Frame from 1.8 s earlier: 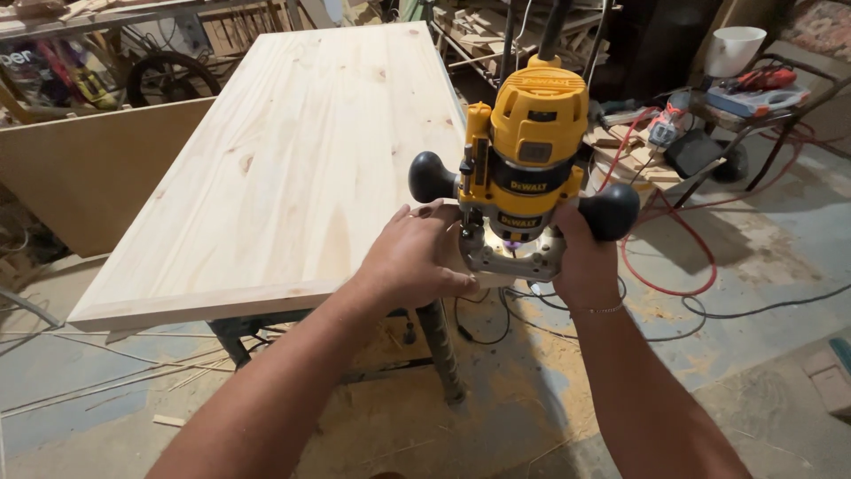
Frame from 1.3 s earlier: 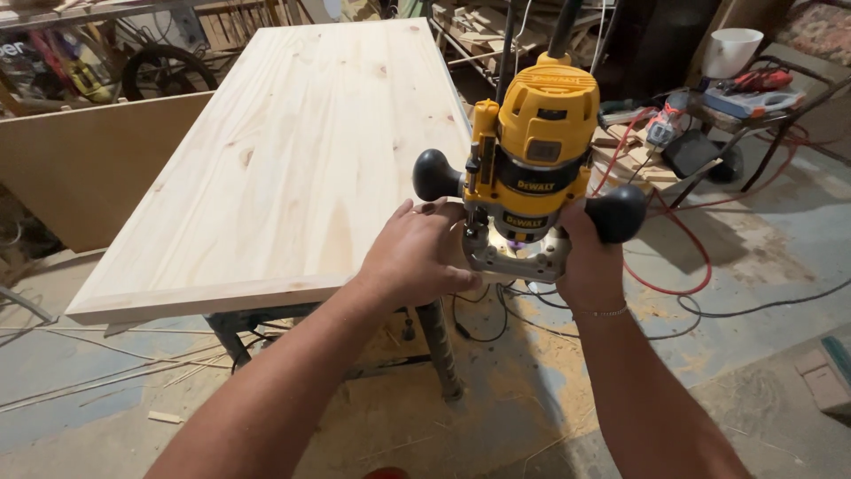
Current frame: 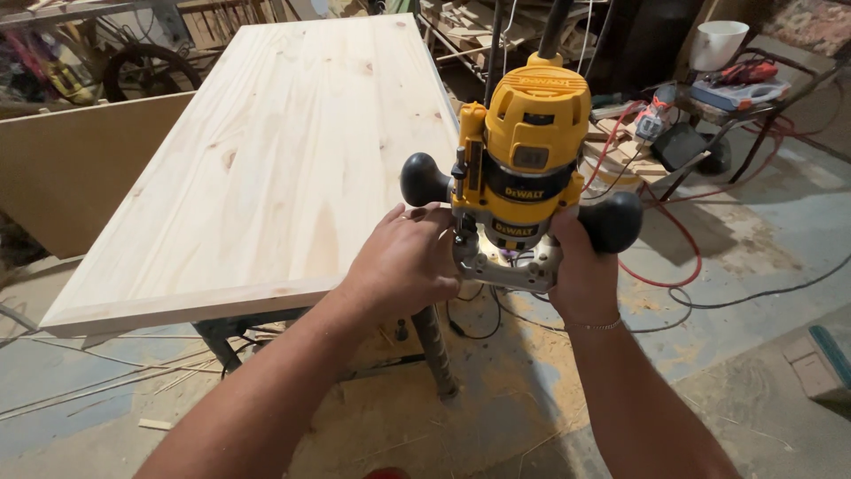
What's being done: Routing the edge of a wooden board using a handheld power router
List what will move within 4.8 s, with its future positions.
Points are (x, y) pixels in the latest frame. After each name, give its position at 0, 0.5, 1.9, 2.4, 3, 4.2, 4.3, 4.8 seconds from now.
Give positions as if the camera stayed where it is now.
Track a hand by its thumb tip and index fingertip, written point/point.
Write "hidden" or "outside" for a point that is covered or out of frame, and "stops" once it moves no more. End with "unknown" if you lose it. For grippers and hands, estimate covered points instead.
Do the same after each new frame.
yellow DeWalt plunge router: (524, 182) (522, 186) (529, 210) stops
left hand: (463, 285)/(456, 233) (466, 276)/(456, 235) (460, 289)/(446, 254) (460, 298)/(447, 259) (461, 294)/(447, 256) (456, 277)/(446, 259) (457, 265)/(450, 259) (462, 306)/(452, 255)
right hand: (552, 220)/(561, 253) (551, 223)/(554, 258) (560, 248)/(546, 267) (567, 242)/(550, 265) (568, 254)/(557, 285) (573, 255)/(563, 285) (571, 254)/(563, 283) (568, 247)/(559, 278)

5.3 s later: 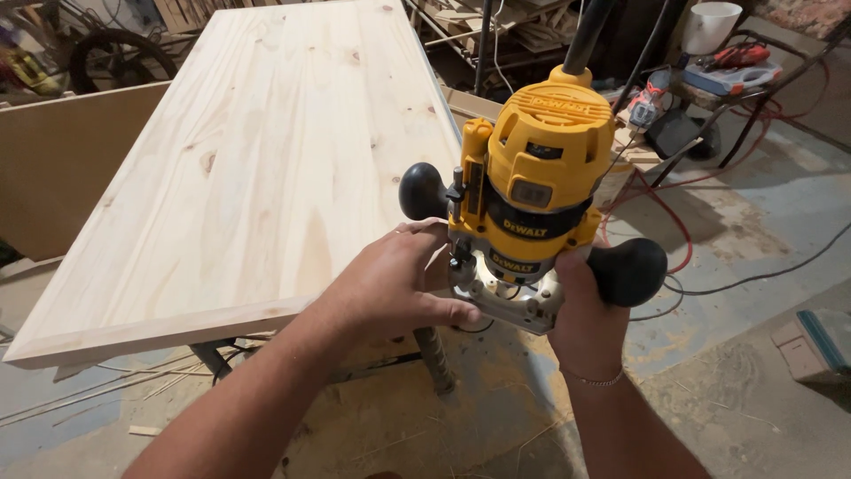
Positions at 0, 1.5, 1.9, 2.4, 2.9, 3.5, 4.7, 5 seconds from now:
yellow DeWalt plunge router: (529, 209) (510, 211) (507, 210) (499, 212) (498, 209) (505, 205) (517, 199) (524, 197)
left hand: (482, 324)/(452, 260) (463, 277)/(432, 264) (458, 281)/(432, 264) (455, 278)/(416, 268) (445, 322)/(419, 262) (448, 317)/(427, 250) (463, 314)/(437, 267) (461, 310)/(447, 257)
right hand: (565, 249)/(557, 264) (544, 258)/(537, 254) (541, 261)/(536, 253) (532, 265)/(531, 259) (533, 261)/(525, 256) (536, 246)/(526, 254) (553, 246)/(550, 267) (558, 243)/(557, 260)

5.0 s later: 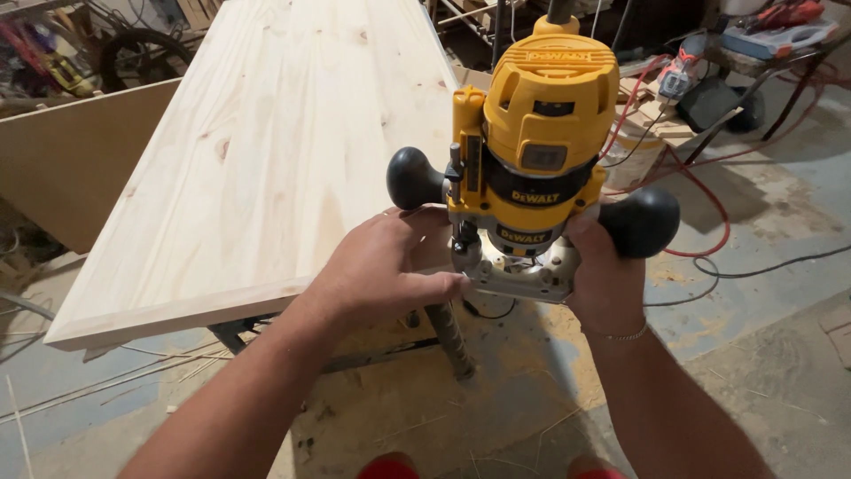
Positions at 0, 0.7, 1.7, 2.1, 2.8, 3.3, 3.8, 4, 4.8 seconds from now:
yellow DeWalt plunge router: (532, 173) (547, 167) (553, 163) (555, 160) (552, 157) (549, 153) (545, 147) stops
left hand: (463, 293)/(451, 239) (474, 276)/(464, 226) (490, 283)/(473, 228) (495, 283)/(476, 230) (509, 283)/(473, 236) (513, 278)/(476, 232) (512, 273)/(473, 233) (509, 274)/(471, 231) (504, 270)/(470, 223)
right hand: (571, 221)/(569, 240) (581, 205)/(584, 219) (599, 199)/(591, 206) (599, 192)/(586, 188) (601, 192)/(591, 187) (601, 195)/(589, 182) (593, 193)/(584, 177) (591, 181)/(575, 188) (533, 261)/(567, 174)

